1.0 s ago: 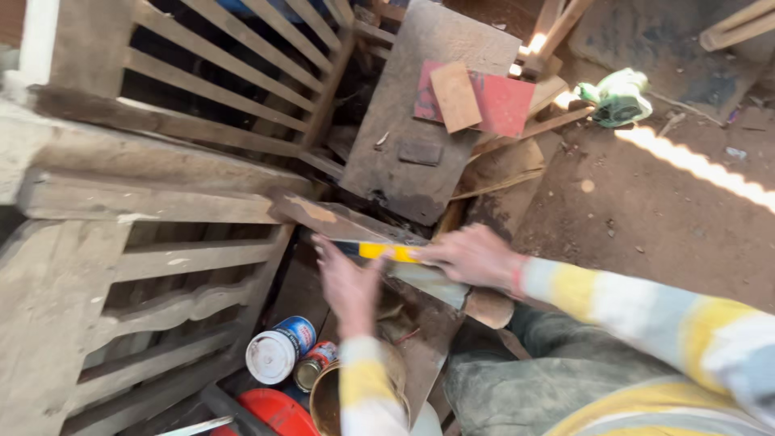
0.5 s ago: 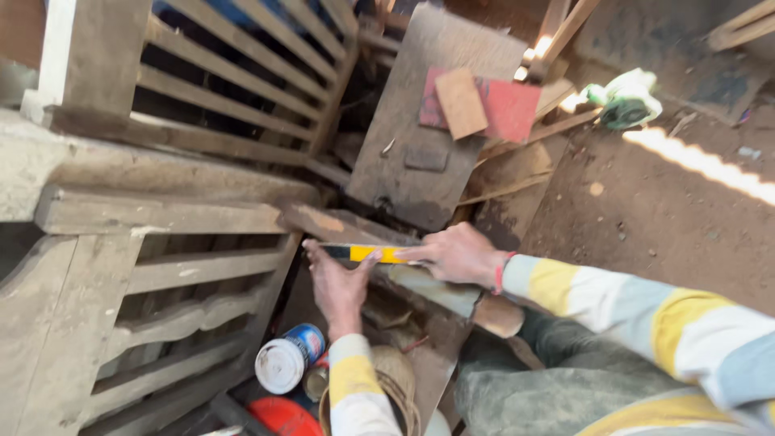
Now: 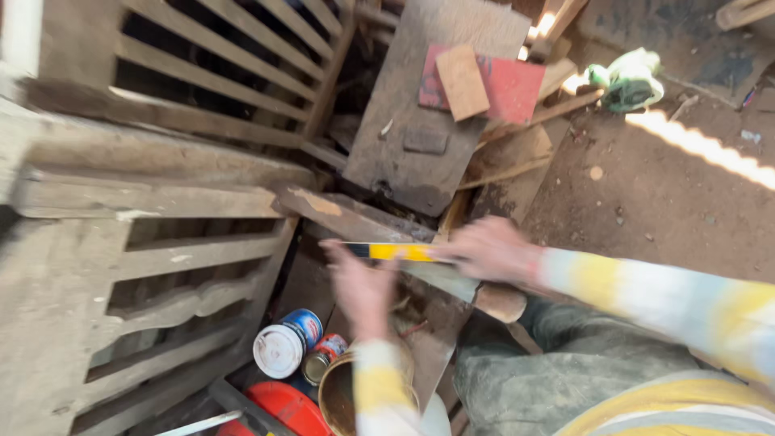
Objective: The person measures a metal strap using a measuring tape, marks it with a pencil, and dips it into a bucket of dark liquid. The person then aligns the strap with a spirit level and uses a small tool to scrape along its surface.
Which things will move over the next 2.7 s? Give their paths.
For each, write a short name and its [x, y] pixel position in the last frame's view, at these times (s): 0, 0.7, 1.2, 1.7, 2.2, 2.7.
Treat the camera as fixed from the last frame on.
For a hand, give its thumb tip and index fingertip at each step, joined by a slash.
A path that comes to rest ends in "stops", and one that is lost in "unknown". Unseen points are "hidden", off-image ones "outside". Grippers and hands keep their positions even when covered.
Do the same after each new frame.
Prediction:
yellow and black metal strap: [400, 252] [373, 253] [374, 245] [399, 248] [438, 213] [456, 190]
left hand: [403, 256]/[324, 241] [375, 251]/[294, 243] [373, 243]/[286, 230] [366, 245]/[368, 239] [372, 199]/[366, 163] [401, 181]/[394, 140]
right hand: [463, 261]/[437, 255] [426, 259]/[399, 251] [431, 251]/[400, 243] [472, 269]/[445, 235] [530, 279]/[493, 217] [547, 265]/[515, 207]

